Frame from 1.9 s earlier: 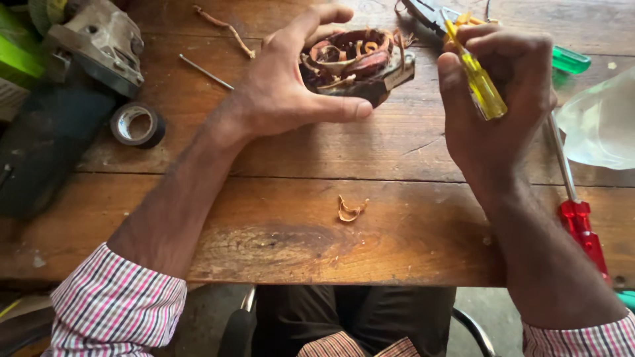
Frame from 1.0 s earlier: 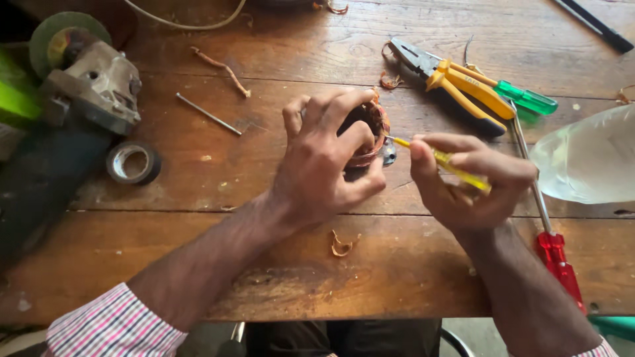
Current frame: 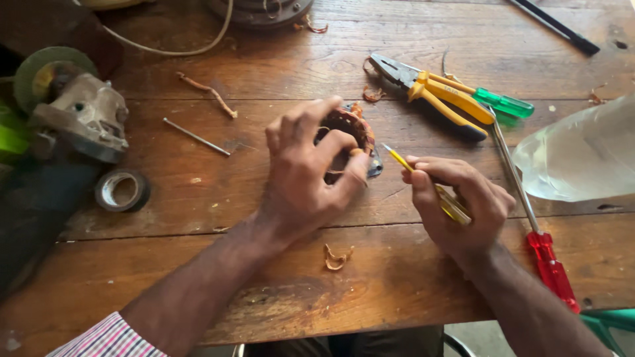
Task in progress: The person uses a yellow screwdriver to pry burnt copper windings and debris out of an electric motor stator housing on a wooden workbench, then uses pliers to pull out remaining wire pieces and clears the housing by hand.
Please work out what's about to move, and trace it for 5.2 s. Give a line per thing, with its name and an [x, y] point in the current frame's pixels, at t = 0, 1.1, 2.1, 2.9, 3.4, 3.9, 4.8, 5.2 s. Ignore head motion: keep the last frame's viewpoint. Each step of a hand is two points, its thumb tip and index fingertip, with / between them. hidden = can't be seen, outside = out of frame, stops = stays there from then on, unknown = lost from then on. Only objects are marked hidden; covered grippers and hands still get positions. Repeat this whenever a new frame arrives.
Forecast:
yellow screwdriver: [427, 183] [429, 177] [397, 187] [407, 183] [397, 181] [407, 180] [402, 174] [387, 156]
motor stator with copper windings: [337, 144] [314, 125] [316, 134] [326, 142] [329, 137] [332, 137] [329, 129] [333, 131]
left hand: [363, 162]/[352, 148] [347, 171]/[327, 128] [336, 182]/[326, 138] [361, 181]/[342, 129] [370, 172]/[349, 108] [349, 148]/[348, 131] [377, 152]/[337, 91] [374, 140]/[343, 95]
right hand: [417, 171]/[424, 164] [414, 168]/[439, 164] [381, 190]/[389, 182] [391, 179]/[399, 175] [385, 175]/[390, 169] [391, 174]/[402, 167] [387, 164]/[387, 148] [379, 155]/[379, 134]

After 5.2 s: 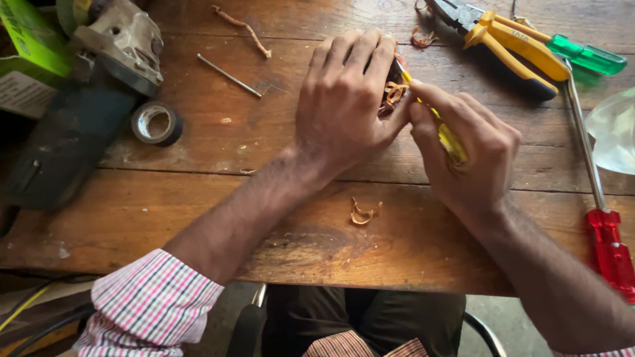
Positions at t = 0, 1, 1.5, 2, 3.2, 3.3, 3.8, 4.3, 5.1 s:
yellow screwdriver: [429, 108] [452, 115] [450, 116] [432, 91] [433, 98] [439, 97] [451, 90] [458, 105] [448, 148]
left hand: [415, 93]/[384, 39] [386, 96]/[373, 95] [382, 88]/[376, 84] [381, 91]/[378, 84] [369, 100]/[377, 88] [364, 102]/[371, 89] [405, 101]/[392, 93] [383, 103]/[383, 86] [391, 132]/[366, 102]
right hand: [419, 107]/[423, 82] [437, 108]/[461, 104] [434, 111]/[455, 105] [412, 105]/[422, 75] [402, 118]/[422, 88] [404, 116]/[426, 88] [422, 101]/[441, 83] [441, 96]/[455, 82] [440, 135]/[439, 127]

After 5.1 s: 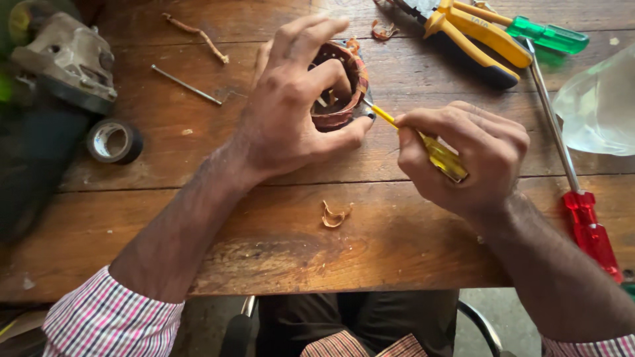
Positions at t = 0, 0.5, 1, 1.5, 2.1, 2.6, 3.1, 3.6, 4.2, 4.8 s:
yellow screwdriver: [418, 139] [437, 103] [435, 114] [433, 128] [431, 124] [424, 94] [447, 83] [444, 85] [366, 165] [367, 165]
left hand: [362, 127]/[334, 98] [350, 114]/[342, 96] [360, 114]/[345, 89] [371, 115]/[369, 109] [371, 111]/[363, 96] [370, 112]/[340, 85] [301, 116]/[308, 94] [332, 94]/[321, 93] [341, 83]/[330, 81] [342, 84]/[335, 86]
right hand: [408, 126]/[407, 118] [451, 90]/[430, 88] [439, 95]/[426, 96] [430, 111]/[423, 101] [433, 108]/[428, 98] [409, 100]/[425, 84] [437, 89]/[447, 72] [436, 89]/[445, 76] [369, 164]/[368, 148] [378, 159]/[368, 153]

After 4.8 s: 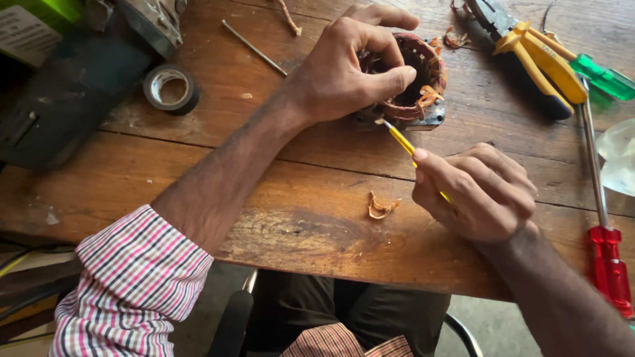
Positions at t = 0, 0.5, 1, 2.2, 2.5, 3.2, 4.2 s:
yellow screwdriver: [421, 163] [410, 161] [419, 166] [425, 163] [438, 164] [478, 132] [471, 137]
left hand: [407, 79]/[396, 80] [405, 76]/[395, 77] [408, 78]/[399, 77] [419, 89]/[414, 77] [418, 82]/[404, 78] [379, 65]/[376, 53] [346, 100]/[347, 97]
right hand: [430, 159]/[428, 151] [413, 163]/[412, 149] [425, 161]/[421, 151] [428, 156]/[431, 151] [441, 151]/[444, 150] [456, 142]/[483, 133] [452, 143]/[478, 131]

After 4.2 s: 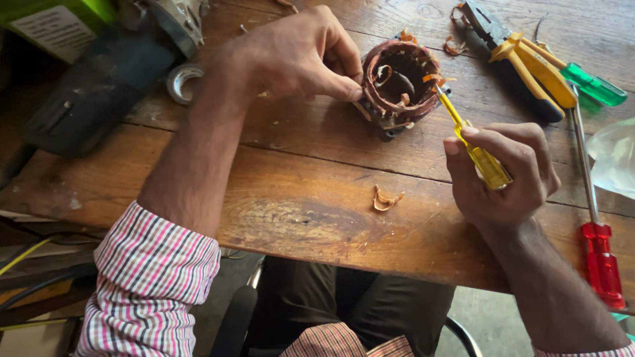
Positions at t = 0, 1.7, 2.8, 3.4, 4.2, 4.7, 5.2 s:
yellow screwdriver: [468, 136] hidden [479, 130] [474, 134] [465, 133] [459, 134] [487, 135]
motor stator with copper windings: [399, 84] [409, 84] [425, 73] [426, 72] [426, 73] [423, 68] [422, 64]
left hand: [352, 100]/[353, 98] [386, 94]/[382, 81] [425, 102]/[423, 80] [418, 103]/[408, 99] [414, 107]/[404, 101] [409, 108]/[401, 102] [403, 105]/[408, 75]
right hand: [451, 141]/[475, 130] outside/[207, 341] [512, 155]/[495, 117] [501, 153]/[485, 121] [495, 131]/[478, 128] [458, 126]/[471, 128] [476, 125]/[499, 125]

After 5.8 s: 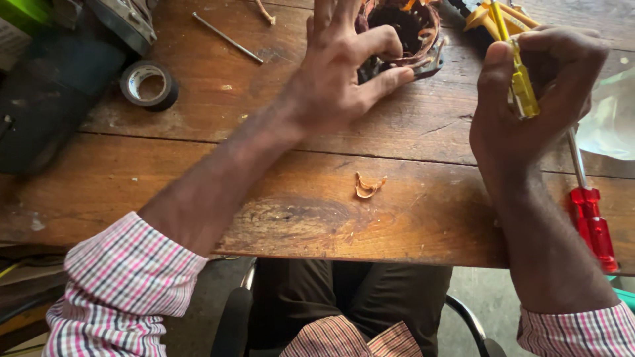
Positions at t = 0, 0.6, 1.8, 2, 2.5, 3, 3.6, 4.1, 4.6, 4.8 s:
yellow screwdriver: [514, 56] [490, 57] [467, 84] [469, 64] [458, 74] [444, 86] [437, 84] stops
motor stator with copper windings: [398, 40] [378, 52] [378, 52] [377, 48] [366, 42] [360, 42] [358, 45] [359, 43] stops
left hand: [410, 79]/[392, 64] [401, 71]/[380, 57] [401, 55]/[393, 50] [416, 72]/[391, 59] [384, 88]/[378, 40] [373, 87]/[372, 43] [366, 86]/[370, 47] [405, 78]/[365, 21] [412, 66]/[362, 29] [410, 60]/[359, 32]
right hand: [502, 65]/[533, 54] [474, 73]/[510, 71] [460, 73]/[485, 78] [459, 62]/[476, 61] [446, 73]/[458, 71] [436, 86]/[445, 77] [430, 84]/[441, 80] [424, 84]/[430, 83] [420, 77]/[420, 70] [417, 75]/[417, 66]

